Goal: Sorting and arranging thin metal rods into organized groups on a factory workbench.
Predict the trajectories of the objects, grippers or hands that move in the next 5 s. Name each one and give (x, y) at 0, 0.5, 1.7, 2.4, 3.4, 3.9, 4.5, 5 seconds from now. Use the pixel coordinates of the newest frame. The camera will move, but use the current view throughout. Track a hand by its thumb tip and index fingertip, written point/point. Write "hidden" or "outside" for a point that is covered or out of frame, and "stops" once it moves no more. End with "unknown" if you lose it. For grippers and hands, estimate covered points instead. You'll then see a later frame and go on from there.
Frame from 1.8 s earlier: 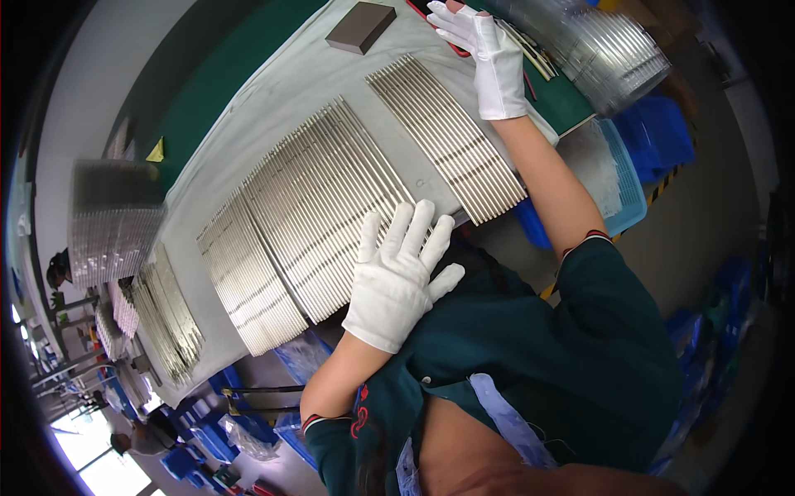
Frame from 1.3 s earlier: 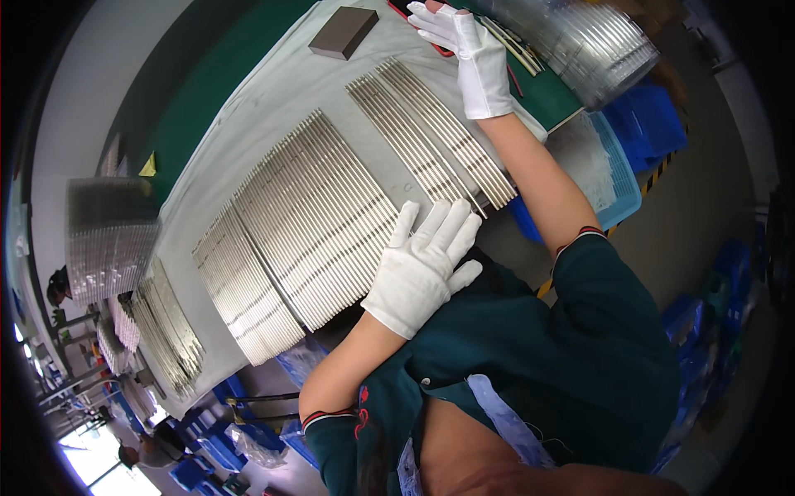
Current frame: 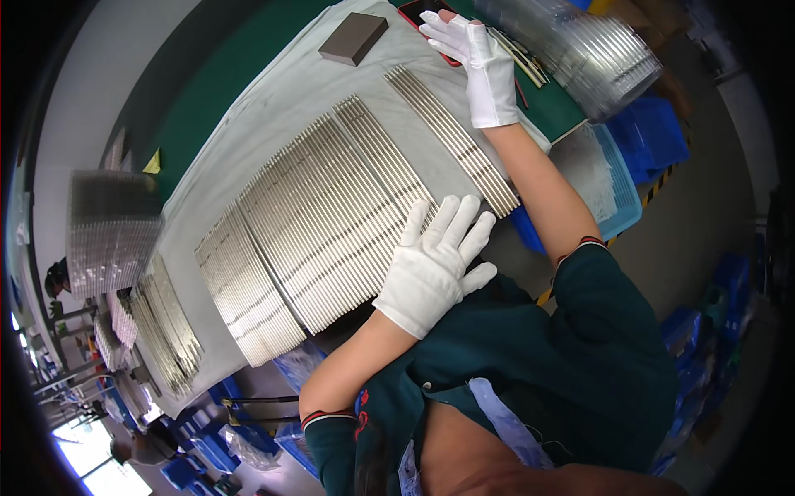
left hand: (490, 269)/(483, 214) (510, 257)/(511, 202) (430, 284)/(403, 239) unknown
right hand: (477, 20)/(441, 15) (460, 47)/(450, 36) (497, 14)/(458, 12) (470, 12)/(439, 15) (356, 177)/(328, 136) (373, 164)/(344, 125) (390, 130)/(358, 92) (370, 186)/(331, 156)

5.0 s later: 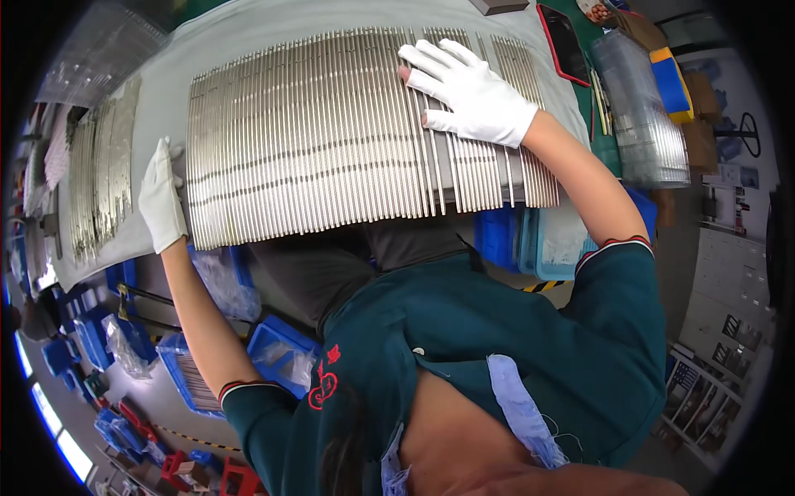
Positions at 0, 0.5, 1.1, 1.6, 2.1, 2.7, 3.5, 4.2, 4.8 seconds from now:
row of thin metal rods: (348, 130) (349, 133) (317, 135) (311, 139) (320, 140) (306, 140) (335, 135) (344, 125) (326, 135)
left hand: (162, 166)/(158, 137) (161, 161)/(161, 139) (173, 155)/(172, 129) (165, 153)/(170, 138) (162, 148)/(169, 138) (165, 142)/(174, 134) (165, 149)/(176, 135) (143, 154)/(160, 137) (139, 158)/(149, 136)
right hand: (421, 115)/(401, 67) (387, 119)/(369, 70) (394, 105)/(369, 57) (373, 122)/(339, 79) (331, 126)/(300, 82) (362, 112)/(330, 66) (333, 135)/(297, 96) (359, 123)/(318, 91) (226, 175)/(194, 154)

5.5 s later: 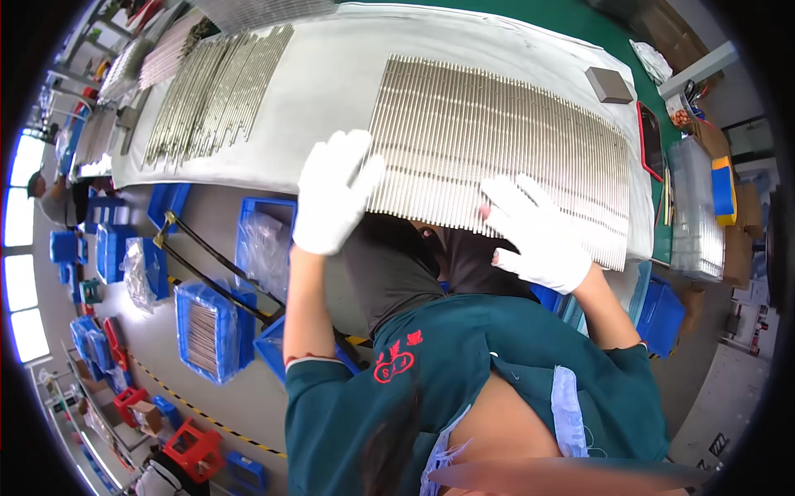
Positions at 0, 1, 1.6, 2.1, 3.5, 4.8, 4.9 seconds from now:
row of thin metal rods: (497, 151) (498, 156) (499, 161) (504, 161) (514, 159) (518, 165) (520, 163)
left hand: (378, 171)/(364, 136) (404, 238)/(366, 181) (378, 228)/(336, 178) (440, 248)/(417, 187) (474, 265)/(471, 206) (489, 269)/(494, 204) (506, 277)/(520, 216)
right hand: (494, 255)/(484, 204) (670, 157)/(655, 138) (669, 156)/(654, 137) (665, 151)/(648, 135) (658, 149)/(644, 137) stops

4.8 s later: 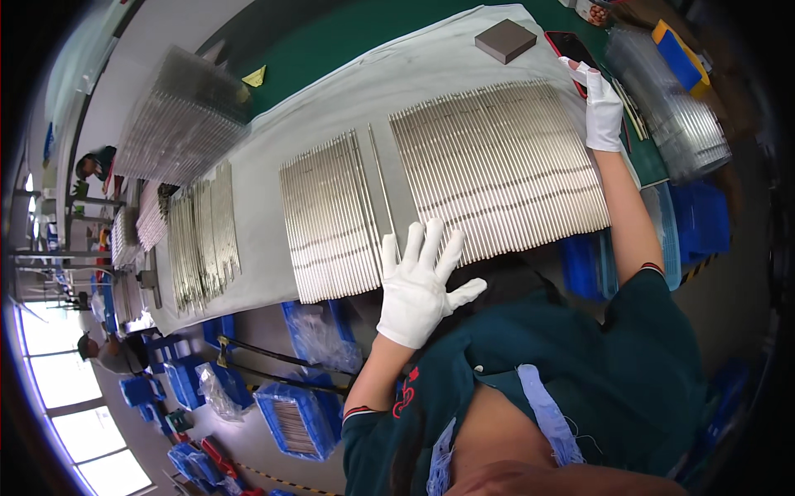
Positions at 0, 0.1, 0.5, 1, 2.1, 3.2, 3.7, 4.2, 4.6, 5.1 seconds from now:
row of thin metal rods: (460, 180) (459, 178) (469, 179) (450, 180) (446, 182) (425, 186) (433, 181) (444, 185) (441, 185) (435, 184)
left hand: (480, 286)/(455, 228) (498, 286)/(482, 227) (451, 285)/(422, 238) (488, 282)/(474, 231) (480, 285)/(464, 229) (544, 272)/(551, 213) (550, 274)/(559, 213) (553, 279)/(560, 217) (588, 269)/(598, 210) (523, 280)/(521, 226)
right hand: (587, 65)/(569, 60) (589, 66)/(573, 63) (590, 67)/(571, 64) (588, 66)/(569, 60) (589, 71)/(569, 65) (597, 73)/(571, 67) (605, 70)/(575, 62) (645, 79)/(604, 61) stops

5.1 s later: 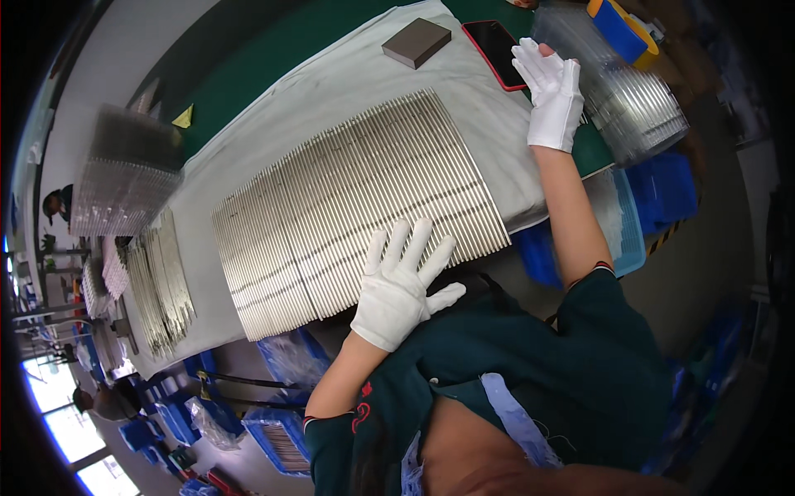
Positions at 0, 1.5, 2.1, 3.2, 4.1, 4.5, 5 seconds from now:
left hand: (459, 291)/(448, 237) (388, 308)/(357, 273) (386, 307)/(357, 269) (393, 302)/(367, 266) (394, 303)/(366, 263) (399, 311)/(378, 273) (443, 301)/(436, 264)
right hand: (574, 56)/(531, 44) (480, 292)/(457, 266) (500, 284)/(481, 256) (449, 307)/(415, 284) (460, 305)/(425, 281) (499, 269)/(481, 227) (496, 258)/(479, 214)

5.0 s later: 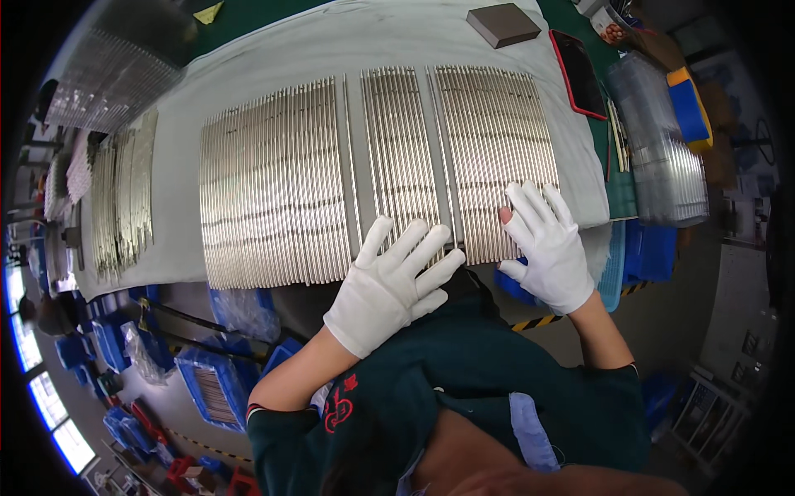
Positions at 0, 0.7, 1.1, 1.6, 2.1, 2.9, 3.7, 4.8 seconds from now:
row of thin metal rods: (391, 167) (380, 169) (386, 167) (376, 165) (349, 172) (366, 168) (383, 167) (392, 163)
left hand: (442, 295)/(450, 254) (420, 297)/(424, 257) (430, 294)/(436, 257) (435, 292)/(443, 258) (372, 281)/(356, 236) (362, 283)/(319, 226) (323, 214)/(278, 169) (375, 223)/(335, 171)
right hand: (503, 264)/(505, 216) (507, 261)/(507, 213) (507, 259)/(506, 212) (512, 255)/(510, 206) (509, 228)/(515, 158) (505, 121)/(507, 74) (502, 121)/(505, 76) (504, 166)/(494, 119)

